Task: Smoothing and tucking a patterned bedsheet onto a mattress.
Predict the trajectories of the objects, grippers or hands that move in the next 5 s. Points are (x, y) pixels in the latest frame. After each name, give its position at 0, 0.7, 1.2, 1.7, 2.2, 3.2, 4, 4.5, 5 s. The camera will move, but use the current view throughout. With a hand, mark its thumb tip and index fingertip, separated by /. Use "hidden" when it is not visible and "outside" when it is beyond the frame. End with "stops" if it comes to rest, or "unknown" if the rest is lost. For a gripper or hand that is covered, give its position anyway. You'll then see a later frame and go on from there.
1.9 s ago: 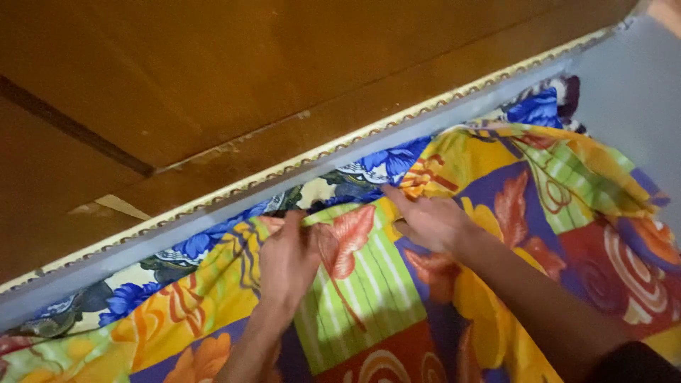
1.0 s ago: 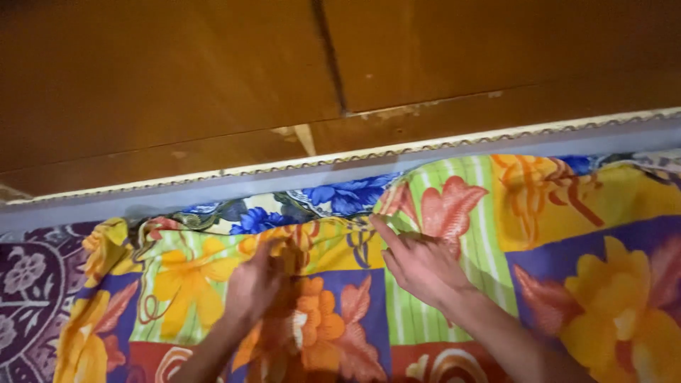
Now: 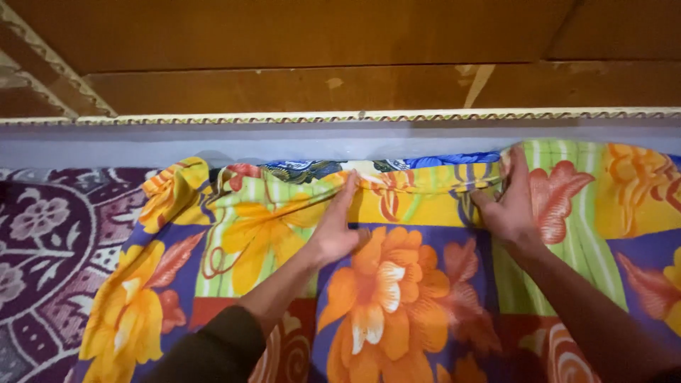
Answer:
colorful floral patchwork bedsheet: (394, 271) (359, 275) (333, 260) (339, 255) (338, 257) (411, 275) (459, 262) (463, 264) (467, 272)
left hand: (368, 235)/(354, 173) (250, 205)/(247, 193) (219, 205)/(209, 164) (259, 200)/(251, 162) (251, 199)/(257, 168) (369, 214)/(367, 209) (427, 197)/(426, 171) (423, 188)/(410, 200) (411, 192)/(406, 197)
right hand: (472, 199)/(514, 148) (338, 261)/(333, 229) (344, 189)/(352, 162) (338, 195)/(349, 169) (341, 203)/(354, 181) (505, 156)/(498, 162) (523, 207)/(516, 182) (540, 178)/(544, 170) (576, 175)/(580, 181)

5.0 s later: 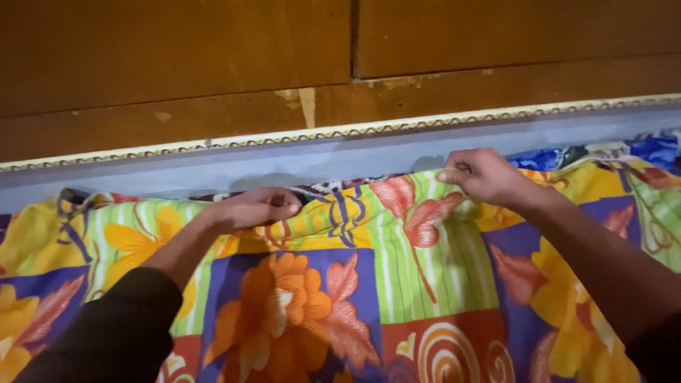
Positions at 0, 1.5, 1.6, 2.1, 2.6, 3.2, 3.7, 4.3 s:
colorful floral patchwork bedsheet: (356, 282) (526, 277) (525, 275) (535, 274) (556, 280) (504, 283) (498, 291) (557, 281)
left hand: (297, 209)/(299, 213) (454, 231)/(440, 209) (454, 224)/(443, 206) (471, 230)/(448, 205) (470, 247)/(457, 217) (443, 209)/(439, 222) (432, 224)/(415, 227) (581, 235)/(569, 201)
right hand: (445, 176)/(451, 181) (556, 225)/(567, 182) (554, 220)/(552, 174) (620, 176)/(622, 186) (654, 178)/outside (598, 195)/(595, 197) (606, 202)/(601, 213) outside

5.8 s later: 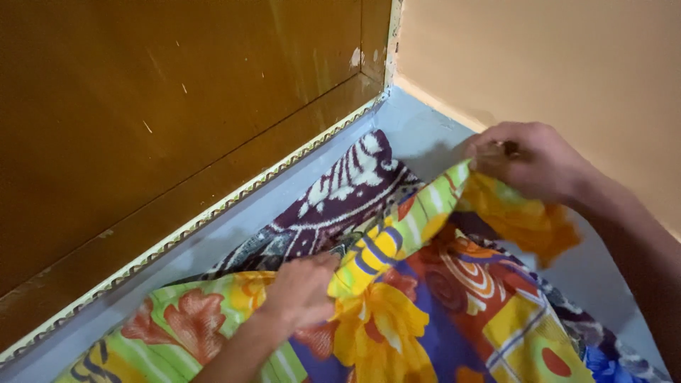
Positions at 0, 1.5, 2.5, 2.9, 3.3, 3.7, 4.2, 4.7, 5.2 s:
colorful floral patchwork bedsheet: (378, 314) (377, 332) (384, 301) (390, 324) (394, 286) (385, 295) (356, 284) (342, 265) (335, 267)
left hand: (312, 302)/(333, 278) (349, 262)/(350, 252) (371, 257)/(380, 249) (367, 283)/(408, 265) (348, 178)/(344, 150) (373, 252)/(377, 230) (292, 298)/(288, 263) (295, 284)/(292, 247) (292, 283)/(289, 242)
right hand: (478, 161)/(465, 159) (435, 197)/(436, 188) (440, 193)/(424, 177) (397, 244)/(380, 237) (463, 229)/(464, 225) (450, 275)/(469, 249) (351, 263)/(345, 234) (356, 225)/(353, 201) (355, 203)/(365, 169)

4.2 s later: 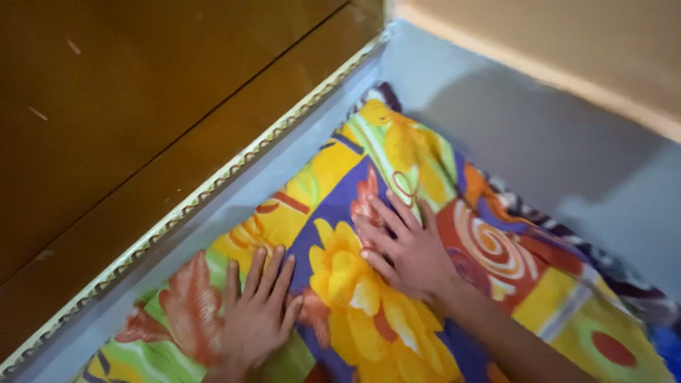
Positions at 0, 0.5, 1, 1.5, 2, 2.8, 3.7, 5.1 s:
colorful floral patchwork bedsheet: (372, 277) (355, 254) (347, 256) outside outside outside outside outside
left hand: (300, 296)/(292, 258) (304, 278)/(296, 236) (299, 278)/(290, 232) outside/(264, 361) outside outside outside outside
right hand: (365, 252)/(354, 219) (368, 206)/(362, 177) (364, 178)/(374, 135) (257, 310)/(249, 287) (145, 360)/(174, 319) (193, 315)/(196, 295) outside outside

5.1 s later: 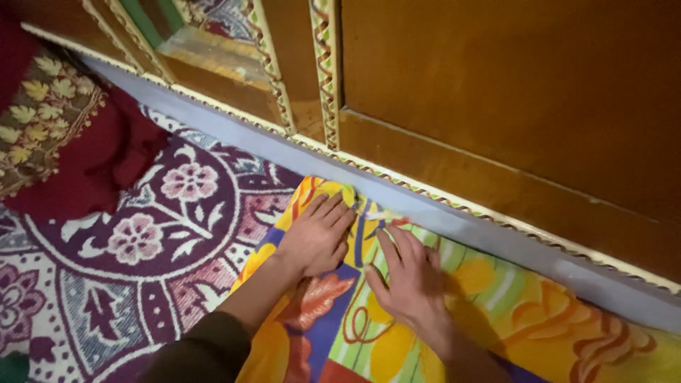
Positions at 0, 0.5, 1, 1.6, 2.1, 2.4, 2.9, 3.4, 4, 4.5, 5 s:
colorful floral patchwork bedsheet: (404, 309) (407, 317) (396, 333) (376, 323) (373, 331) (391, 334) outside outside outside outside outside
left hand: (347, 241)/(355, 212) (352, 252)/(354, 218) (316, 225)/(318, 210) (310, 264)/(278, 237) (330, 287)/(331, 273) (328, 271)/(331, 276) outside outside outside outside outside
right hand: (367, 267)/(379, 232) (372, 256)/(390, 228) (374, 261)/(383, 241) (306, 246)/(327, 245) (334, 209)/(335, 208) (296, 257)/(297, 246) (308, 249)/(337, 248) outside outside outside outside

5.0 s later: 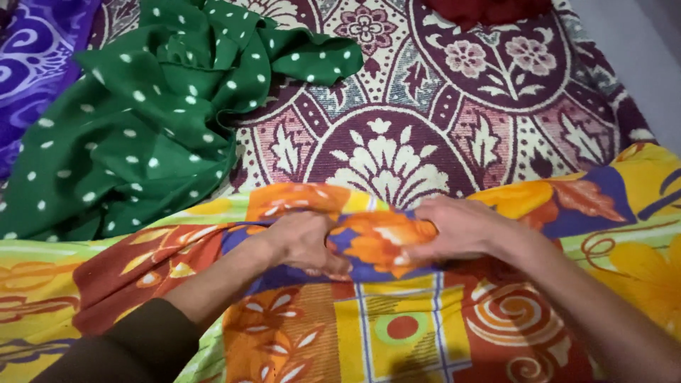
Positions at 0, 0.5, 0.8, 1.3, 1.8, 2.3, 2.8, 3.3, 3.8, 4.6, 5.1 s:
colorful floral patchwork bedsheet: (356, 293) (362, 294) (365, 291) (314, 303) (97, 369) (82, 368) (6, 378) outside outside outside outside
left hand: (347, 272)/(337, 239) (353, 248)/(322, 231) (356, 229)/(323, 248) (326, 219)/(314, 237) (97, 307)/(93, 276) (12, 247)/(2, 243) (17, 342)/(19, 314) outside outside outside outside
right hand: (404, 255)/(419, 239) (402, 232)/(429, 228) (394, 219)/(427, 218) (396, 204)/(413, 214) (198, 291)/(190, 260) (176, 296)/(163, 274) (102, 328)/(93, 305) (16, 306)/(28, 285) outside outside outside

